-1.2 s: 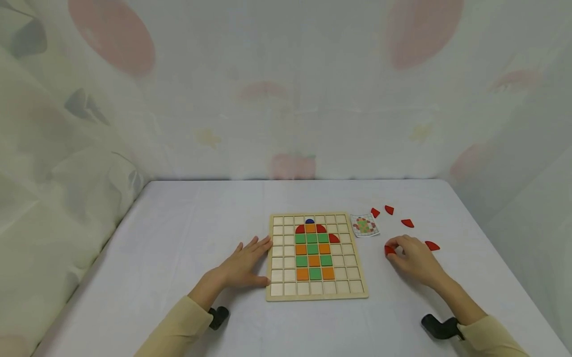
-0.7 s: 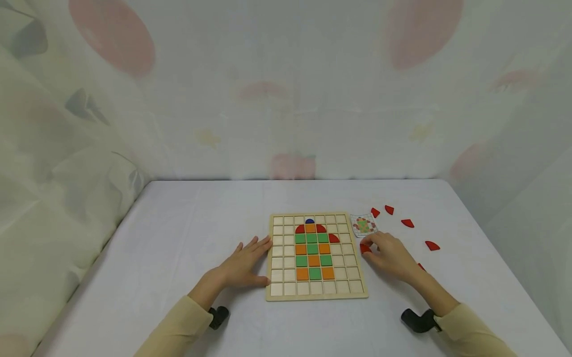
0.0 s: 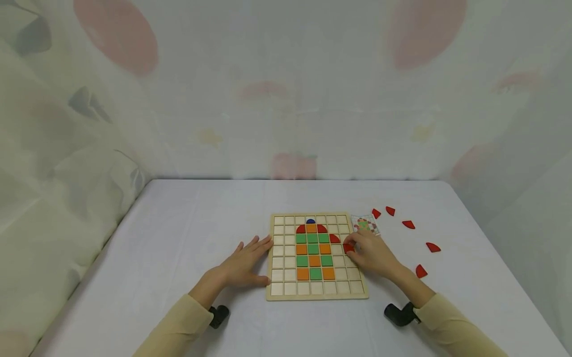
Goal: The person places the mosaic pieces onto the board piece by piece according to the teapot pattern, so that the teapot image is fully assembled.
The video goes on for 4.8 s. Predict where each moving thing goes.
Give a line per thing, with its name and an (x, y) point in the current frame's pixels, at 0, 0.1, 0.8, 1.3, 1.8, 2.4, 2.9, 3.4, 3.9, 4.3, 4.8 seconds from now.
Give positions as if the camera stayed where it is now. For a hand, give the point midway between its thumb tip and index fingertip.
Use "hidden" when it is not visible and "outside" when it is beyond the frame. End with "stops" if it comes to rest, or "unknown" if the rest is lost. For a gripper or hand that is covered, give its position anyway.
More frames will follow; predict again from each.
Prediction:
red quarter-circle tile: (421, 271) (421, 271) (421, 271) hidden hidden (421, 269) (419, 267) (417, 267) (418, 267) (417, 265) (397, 261)
right hand: (340, 250) (340, 250) (341, 250) (361, 249) (398, 257) (414, 270) (413, 272) (412, 269) (411, 271) (410, 270) (388, 266)

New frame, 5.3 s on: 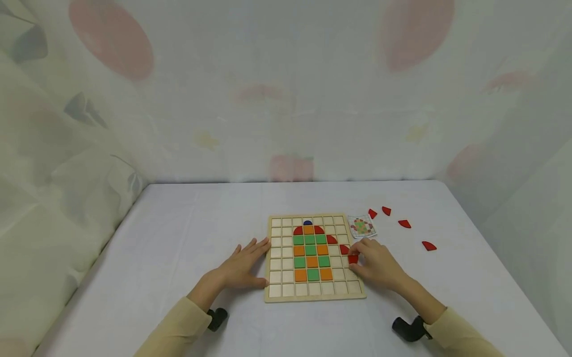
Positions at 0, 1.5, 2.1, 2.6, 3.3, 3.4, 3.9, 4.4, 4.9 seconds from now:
red quarter-circle tile: (429, 246) (429, 246) (429, 245) (429, 245) (425, 245) (421, 245) stops
right hand: (345, 263) (354, 255) (395, 243) (421, 245) (421, 250) (421, 251) (415, 247) stops

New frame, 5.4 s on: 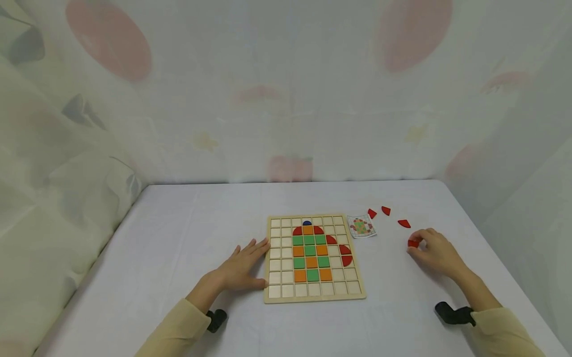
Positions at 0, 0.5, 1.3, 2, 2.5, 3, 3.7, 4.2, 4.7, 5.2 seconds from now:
red quarter-circle tile: (413, 243) (390, 247) (351, 262) (337, 271) stops
right hand: (406, 248) (382, 251) (342, 268) (328, 277) (328, 276) (341, 256) (386, 228) (401, 224) stops

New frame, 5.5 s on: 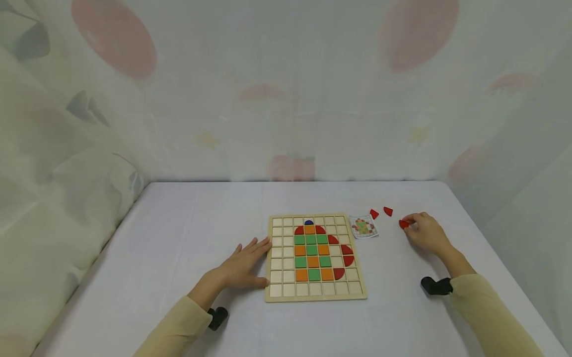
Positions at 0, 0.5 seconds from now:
red quarter-circle tile: (404, 224) (380, 222)
right hand: (401, 226) (379, 226)

